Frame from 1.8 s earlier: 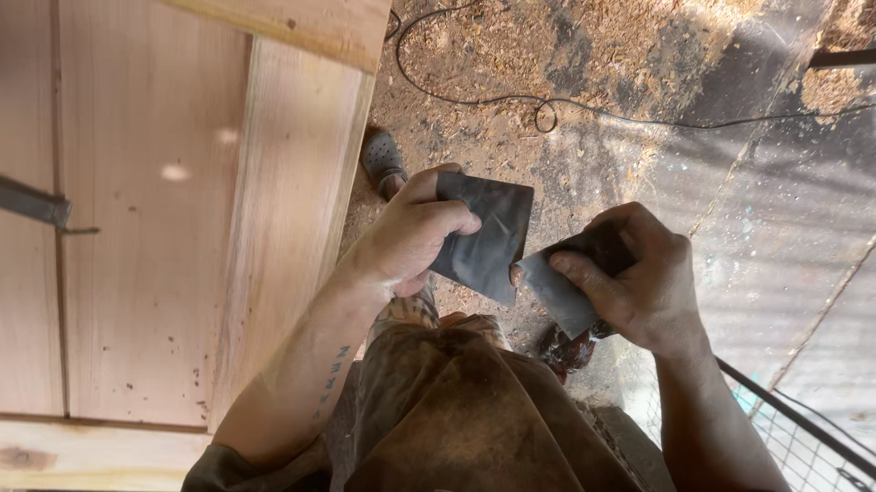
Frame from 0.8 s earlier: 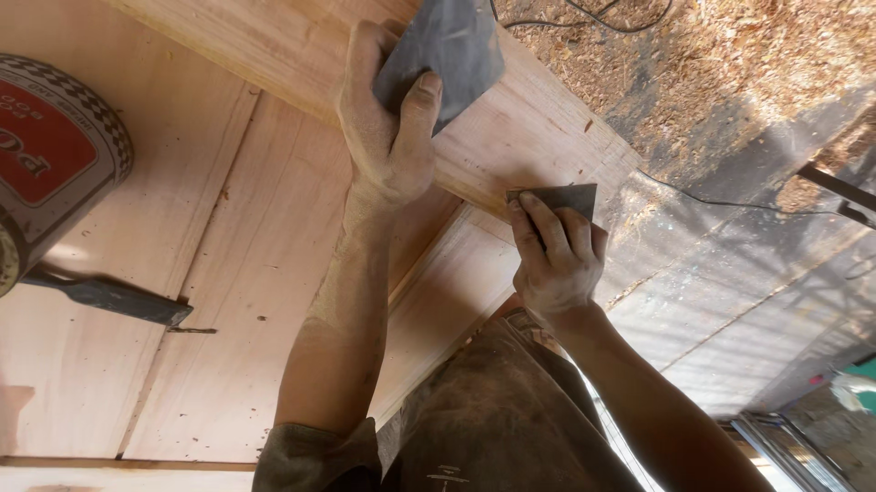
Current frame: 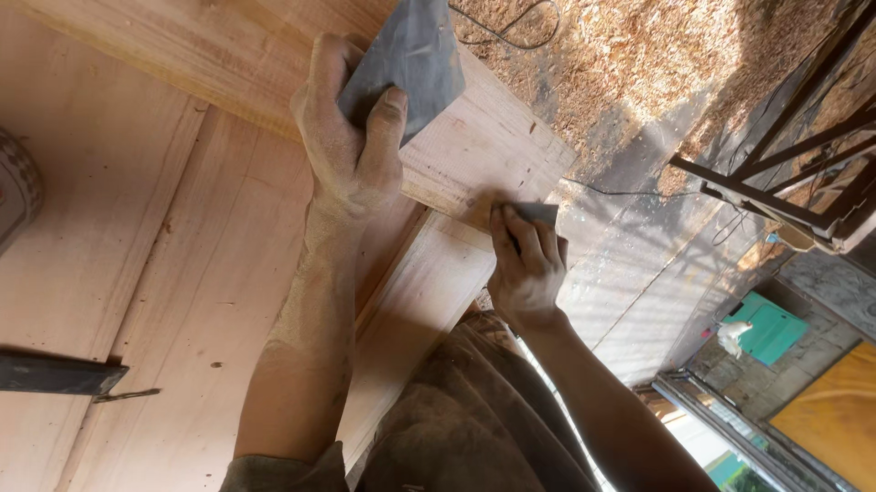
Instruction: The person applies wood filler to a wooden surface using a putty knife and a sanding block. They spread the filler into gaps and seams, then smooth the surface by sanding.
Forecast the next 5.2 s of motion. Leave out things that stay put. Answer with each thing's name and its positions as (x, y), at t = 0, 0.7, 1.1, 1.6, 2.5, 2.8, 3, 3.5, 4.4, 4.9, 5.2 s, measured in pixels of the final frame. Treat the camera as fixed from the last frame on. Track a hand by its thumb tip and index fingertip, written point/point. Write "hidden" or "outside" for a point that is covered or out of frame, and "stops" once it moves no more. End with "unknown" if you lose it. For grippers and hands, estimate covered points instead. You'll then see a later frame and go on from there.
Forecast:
wide dark metal putty blade: (405, 71) (412, 76) (413, 83) (411, 74) (401, 81) (401, 83) (398, 86) (384, 78) (380, 79) (384, 76) (386, 75)
dark metal putty scraper: (531, 220) (473, 230) (468, 256) (498, 270) hidden hidden hidden (496, 274) (488, 293) (459, 288) (439, 285)
left hand: (388, 90)/(366, 81) (389, 93)/(376, 85) (401, 97)/(386, 90) (400, 97)/(384, 93) (382, 104)/(374, 90) (380, 101)/(366, 94) (378, 101)/(363, 93) (368, 105)/(343, 89) (363, 109)/(339, 96) (366, 111)/(345, 98) (367, 106)/(349, 93)
right hand: (511, 224)/(497, 205) (464, 253)/(447, 208) (485, 280)/(470, 231) (514, 283)/(501, 251) (463, 273)/(449, 233) (461, 261)/(444, 235) (485, 265)/(471, 241) (492, 289)/(480, 271) (485, 292)/(474, 278) (504, 273)/(491, 253) (426, 288)/(413, 250)

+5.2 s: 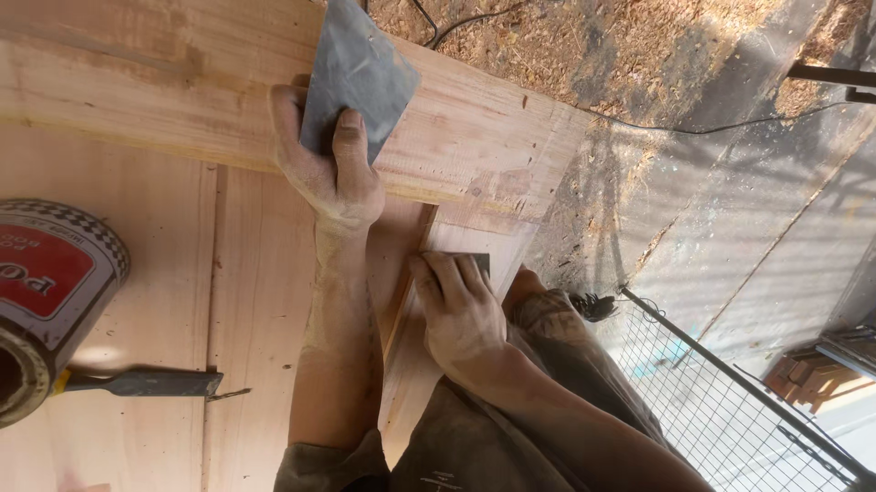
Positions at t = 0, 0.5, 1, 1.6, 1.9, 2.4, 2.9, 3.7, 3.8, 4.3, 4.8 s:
wide dark metal putty blade: (357, 83) (453, 224) (502, 252) (323, 362) (325, 359) (328, 354) (330, 349) (348, 312) (348, 310) (330, 360) (270, 372)
dark metal putty scraper: (463, 269) (534, 288) (613, 305) (625, 208) (640, 215) (588, 206) (484, 268) (471, 322) (455, 362) (444, 395) (458, 380)
left hand: (346, 117)/(329, 110) (425, 224)/(418, 215) (472, 255)/(460, 245) (295, 390)/(292, 364) unknown
right hand: (452, 274)/(430, 239) (554, 276)/(528, 230) (639, 298)/(612, 266) (640, 193)/(626, 178) (649, 225)/(647, 167) (584, 226)/(583, 187) (492, 271)/(460, 201) (493, 367)/(466, 356) (474, 380)/(457, 387) (476, 417)/(455, 420) (490, 418)/(468, 393)

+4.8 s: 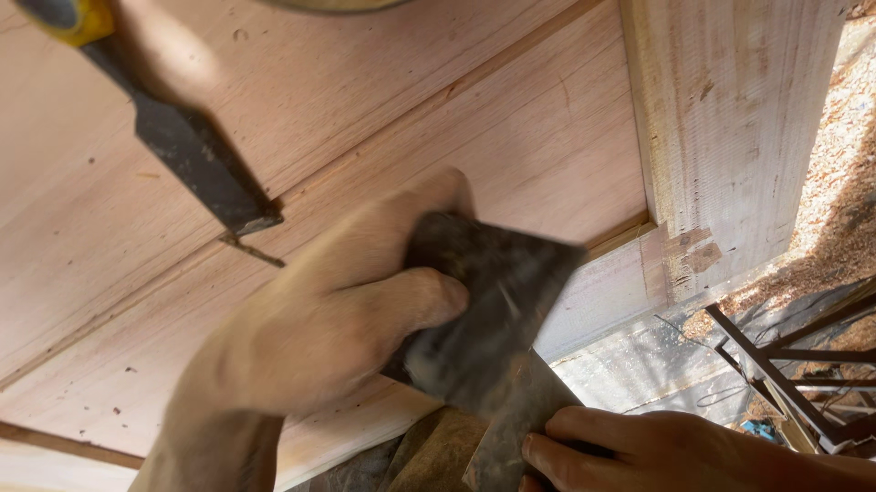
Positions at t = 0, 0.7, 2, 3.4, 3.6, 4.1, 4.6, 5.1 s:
wide dark metal putty blade: (479, 307) (449, 267) (397, 263) (542, 217) (554, 206) (553, 209) (548, 222) (542, 236)
dark metal putty scraper: (531, 435) (618, 295) (613, 306) (650, 278) (649, 268) (657, 259) (638, 264) (627, 260)
left hand: (480, 296)/(486, 278) (414, 260)/(413, 248) (385, 243)/(369, 264) (530, 198)/(498, 231) (537, 185)/(501, 223) (532, 209)/(503, 217) (507, 219)/(489, 229) (490, 235)/(484, 227)
right hand: outside/(539, 458) (619, 365)/(602, 335) (611, 349)/(597, 337) (625, 334)/(616, 326) (617, 326)/(606, 317) (630, 326)/(611, 299) (616, 329)/(609, 313) (626, 337)/(613, 308)

